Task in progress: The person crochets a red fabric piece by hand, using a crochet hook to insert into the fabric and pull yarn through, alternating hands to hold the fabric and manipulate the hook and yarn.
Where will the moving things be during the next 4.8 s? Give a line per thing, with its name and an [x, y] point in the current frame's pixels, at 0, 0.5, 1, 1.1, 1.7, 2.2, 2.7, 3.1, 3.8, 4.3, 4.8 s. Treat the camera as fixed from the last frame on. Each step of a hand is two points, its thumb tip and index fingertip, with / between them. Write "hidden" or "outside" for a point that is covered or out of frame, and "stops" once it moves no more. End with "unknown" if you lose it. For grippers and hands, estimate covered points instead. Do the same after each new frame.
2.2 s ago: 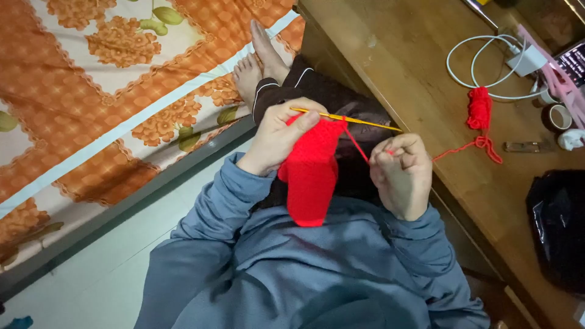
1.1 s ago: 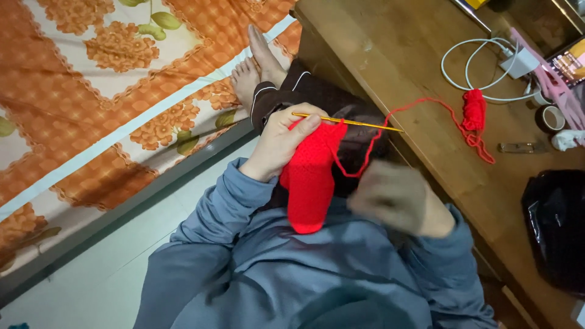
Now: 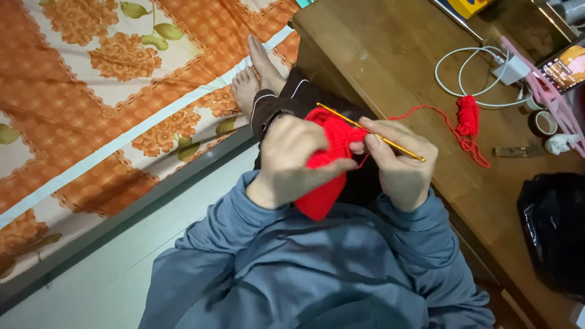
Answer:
red crocheted fabric piece: [327, 169] [342, 128] [455, 55] [482, 101] [334, 170] [329, 189] [339, 185] [338, 183] [330, 194] [320, 194] [327, 193]
gold crochet hook: [371, 133] [384, 124] [510, 28] [539, 62] [387, 135] [383, 146] [396, 149] [396, 148] [380, 160] [362, 152] [376, 155]
left hand: [356, 162]/[327, 145] [347, 152]/[350, 143] [339, 153]/[355, 148] [321, 142]/[344, 130] [277, 93]/[281, 88] [344, 164]/[347, 151] [314, 117]/[319, 78] [321, 131]/[323, 98] [314, 110]/[342, 123] [271, 95]/[282, 50] [294, 110]/[293, 81]
right hand: [366, 136]/[368, 124] [376, 130]/[378, 117] [558, 82]/[558, 66] [582, 128]/[584, 110] [392, 142]/[387, 131] [390, 150]/[381, 145] [405, 149]/[395, 145] [405, 150]/[395, 145] [384, 163]/[374, 158] [363, 154]/[353, 149] [379, 157]/[369, 153]

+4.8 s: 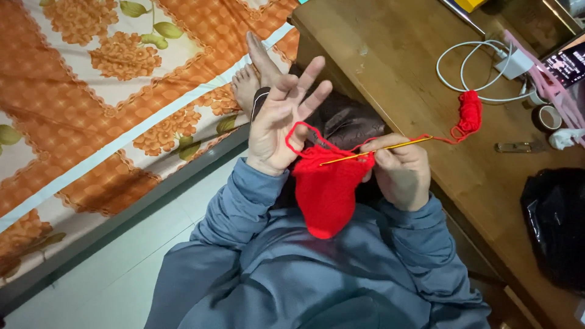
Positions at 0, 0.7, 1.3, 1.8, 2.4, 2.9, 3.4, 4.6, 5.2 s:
red crocheted fabric piece: [327, 190] [328, 192] [338, 189] [344, 193] [329, 191] [331, 190] [329, 181] [311, 187] [317, 188]
gold crochet hook: [376, 151] [376, 152] [386, 143] [416, 182] [398, 161] [398, 183] [388, 143] [395, 144] [400, 146]
left hand: [292, 108]/[291, 78] [314, 138]/[338, 151] [344, 182]/[357, 121] [350, 177]/[396, 129] [342, 169]/[374, 103] [342, 165]/[405, 112] [353, 157]/[365, 89] [331, 157]/[366, 87] [342, 170]/[340, 97]
right hand: [379, 153]/[369, 149] [380, 154]/[370, 148] [377, 142]/[368, 136] [392, 167]/[391, 161] [386, 162]/[390, 153] [382, 174]/[379, 166] [379, 136]/[371, 138] [371, 149]/[373, 142] [380, 144]/[382, 143]

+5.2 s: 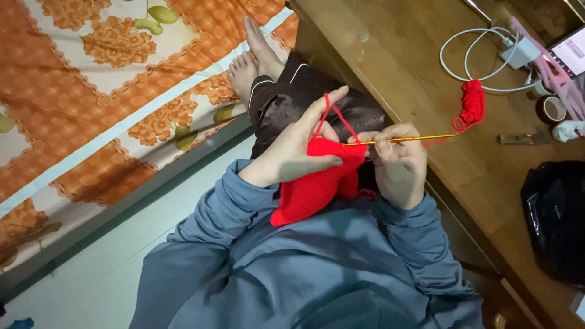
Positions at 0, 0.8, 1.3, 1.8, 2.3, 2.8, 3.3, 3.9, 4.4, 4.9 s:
red crocheted fabric piece: [317, 183] [318, 185] [318, 187] [320, 185] [312, 180] [328, 185] [339, 179] [327, 183] stops
gold crochet hook: [402, 140] [416, 139] [403, 165] [376, 176] [410, 172] [402, 151] [385, 140] [415, 162] [429, 157] [399, 137]
left hand: [343, 164]/[342, 89] [341, 162]/[354, 90] [340, 159]/[356, 91] [348, 157]/[341, 95] [338, 148]/[344, 89] [351, 148]/[359, 107] [360, 153]/[347, 103] [358, 153]/[354, 88] [346, 155]/[363, 102] [348, 154]/[369, 103]
right hand: [382, 138]/[384, 137] [397, 142]/[395, 140] [372, 153]/[372, 153] [362, 159]/[350, 157] [383, 158]/[373, 161] [382, 145]/[376, 137] [391, 146]/[382, 132] [385, 156]/[380, 152] [406, 151]/[391, 151] [403, 138]/[393, 140]

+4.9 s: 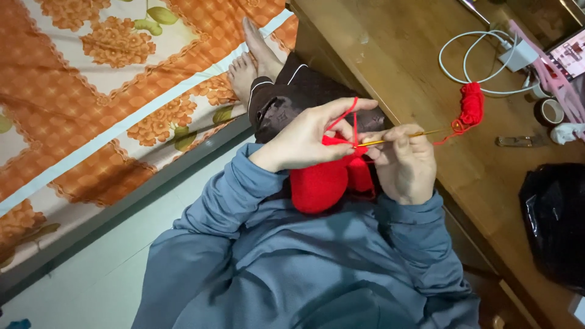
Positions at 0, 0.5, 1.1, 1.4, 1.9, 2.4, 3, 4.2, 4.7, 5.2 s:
gold crochet hook: [400, 137] [402, 145] [411, 135] [413, 140] [401, 143] [411, 145] [411, 140] [413, 140] [427, 149] [416, 180]
left hand: [349, 153]/[371, 102] [352, 151]/[375, 103] [354, 168]/[369, 101] [347, 163]/[363, 104] [322, 147]/[353, 106] [352, 163]/[362, 107] [353, 161]/[364, 103] [350, 157]/[361, 106] [351, 159]/[363, 106] [351, 156]/[357, 101]
right hand: [404, 138]/[394, 140] [374, 144]/[369, 142] [391, 134]/[383, 134] [391, 140]/[383, 138] [384, 137]/[373, 140] [396, 143]/[384, 147] [387, 141]/[388, 138] [394, 145]/[394, 141] [389, 149]/[392, 146] [373, 154]/[374, 156]

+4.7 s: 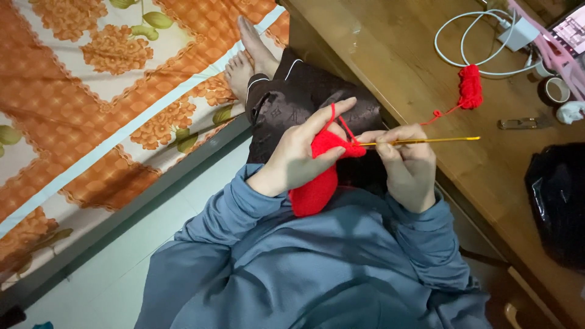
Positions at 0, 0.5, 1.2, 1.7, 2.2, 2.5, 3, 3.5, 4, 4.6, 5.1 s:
red crocheted fabric piece: [318, 178] [319, 180] [317, 180] [319, 180] [315, 179] [313, 179] [320, 181] [332, 178] [322, 181] [316, 181] [317, 182]
gold crochet hook: [419, 141] [407, 173] [411, 131] [397, 180] [391, 180] [403, 175] [394, 145] [387, 139] [404, 158] [423, 151] [399, 139]
left hand: [341, 155]/[349, 101] [341, 152]/[344, 96] [343, 151]/[336, 97] [343, 146]/[333, 91] [342, 150]/[340, 96] [336, 146]/[337, 103] [342, 149]/[343, 108] [345, 148]/[345, 118] [350, 150]/[346, 103] [339, 151]/[355, 119] [348, 154]/[360, 126]
right hand: [380, 143]/[383, 140] [362, 149]/[363, 151] [381, 135]/[378, 134] [357, 148]/[352, 144] [354, 160]/[352, 159] [363, 157]/[359, 161] [370, 142]/[364, 137] [373, 136]/[366, 128] [366, 150]/[369, 144] [391, 147]/[379, 150] [385, 137]/[376, 140]

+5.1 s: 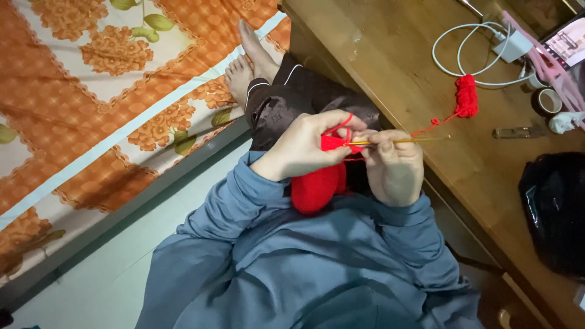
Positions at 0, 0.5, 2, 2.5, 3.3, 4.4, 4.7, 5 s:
red crocheted fabric piece: [318, 183] [320, 180] [314, 179] [315, 179] [327, 179] [327, 178] [335, 176] [343, 171]
gold crochet hook: [399, 141] [401, 143] [415, 131] [423, 136] [384, 177] [401, 151] [394, 151] [398, 127]
left hand: [349, 155]/[362, 128] [354, 161]/[366, 120] [344, 157]/[365, 130] [344, 151]/[364, 126] [352, 143]/[354, 107] [351, 141]/[357, 122] [354, 139]/[358, 131] [355, 141]/[360, 130]
right hand: [385, 139]/[375, 142] [378, 144]/[376, 136] [393, 133]/[386, 133] [390, 137]/[383, 135] [362, 151]/[358, 146] [371, 135]/[373, 130] [365, 131]/[364, 125] [389, 123]/[378, 115]

